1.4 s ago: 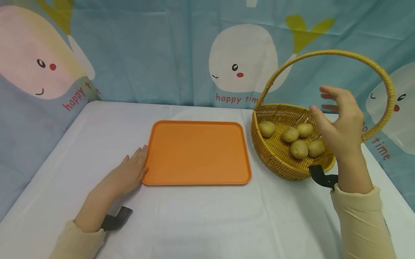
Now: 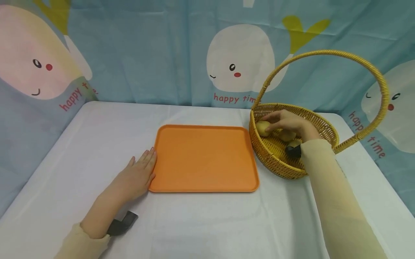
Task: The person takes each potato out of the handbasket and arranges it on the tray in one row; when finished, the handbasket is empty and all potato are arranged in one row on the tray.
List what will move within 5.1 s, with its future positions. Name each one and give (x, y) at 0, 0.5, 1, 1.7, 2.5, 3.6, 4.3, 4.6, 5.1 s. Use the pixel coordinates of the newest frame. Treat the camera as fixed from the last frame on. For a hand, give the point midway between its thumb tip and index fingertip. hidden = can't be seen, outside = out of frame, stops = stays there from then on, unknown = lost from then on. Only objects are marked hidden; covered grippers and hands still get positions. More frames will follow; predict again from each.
yellow potato: (263, 128) (264, 127) (265, 118) (235, 115) (182, 126) (167, 134) stops
right hand: (260, 124) (259, 126) (260, 116) (231, 114) (175, 126) (167, 131) (166, 131) (172, 125) (197, 121)

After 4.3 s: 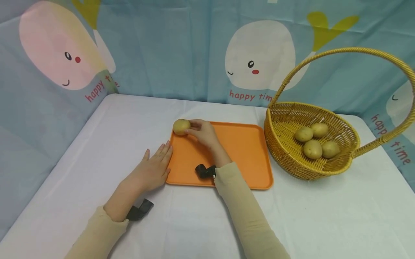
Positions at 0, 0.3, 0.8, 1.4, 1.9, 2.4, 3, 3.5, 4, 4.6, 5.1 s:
yellow potato: (313, 150) (313, 150) (313, 150) (313, 150) (313, 150) (312, 149) (302, 155) (301, 153) (306, 140) (305, 136) (278, 136)
right hand: (182, 125) (189, 119) (214, 116) (286, 128) (311, 138) (309, 146) (299, 153) (298, 151) (302, 140) (301, 135) (274, 135)

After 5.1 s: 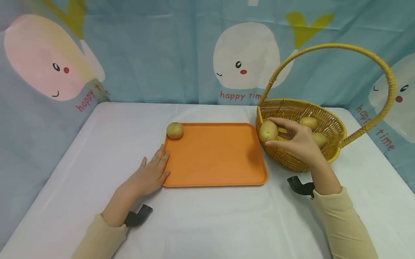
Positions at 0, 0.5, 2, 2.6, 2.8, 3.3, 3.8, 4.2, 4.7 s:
yellow potato: (268, 132) (242, 133) (190, 132) stops
right hand: (265, 131) (237, 133) (185, 126) (187, 127) (186, 128) (188, 126) (201, 124) (223, 129) (264, 131)

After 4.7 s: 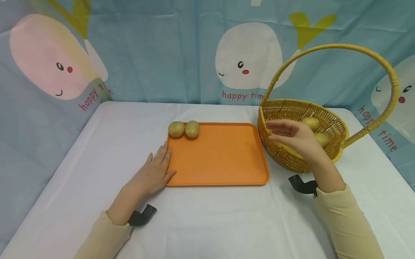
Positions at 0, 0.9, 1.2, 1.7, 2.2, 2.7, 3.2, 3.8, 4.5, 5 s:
yellow potato: (320, 140) (320, 140) (320, 140) (309, 146) (307, 147) (300, 149) (295, 139) (271, 131) (235, 126) (213, 119)
right hand: (266, 131) (307, 131) (308, 130) (303, 144) (298, 145) (294, 146) (288, 137) (266, 130) (229, 126) (207, 118)

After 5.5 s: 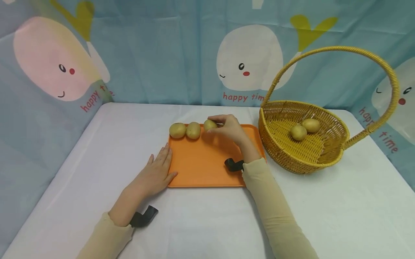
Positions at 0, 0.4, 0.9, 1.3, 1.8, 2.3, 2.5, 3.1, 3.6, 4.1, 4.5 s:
right hand: (203, 125) (205, 130) (205, 132) (203, 130) (205, 130) (206, 130) (206, 130) (206, 128) (209, 125) (232, 107) (272, 95)

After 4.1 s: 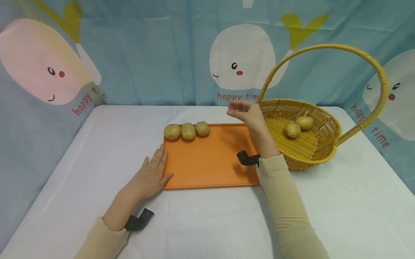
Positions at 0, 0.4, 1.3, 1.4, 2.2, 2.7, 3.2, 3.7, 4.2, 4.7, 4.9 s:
yellow potato: (305, 123) (305, 123) (305, 123) (305, 123) (304, 123) (296, 122) (295, 122) (295, 118) (296, 104) (286, 100) (278, 98)
right hand: (226, 107) (265, 94) (301, 101) (304, 103) (303, 113) (296, 119) (295, 119) (294, 115) (296, 102) (287, 99) (278, 98)

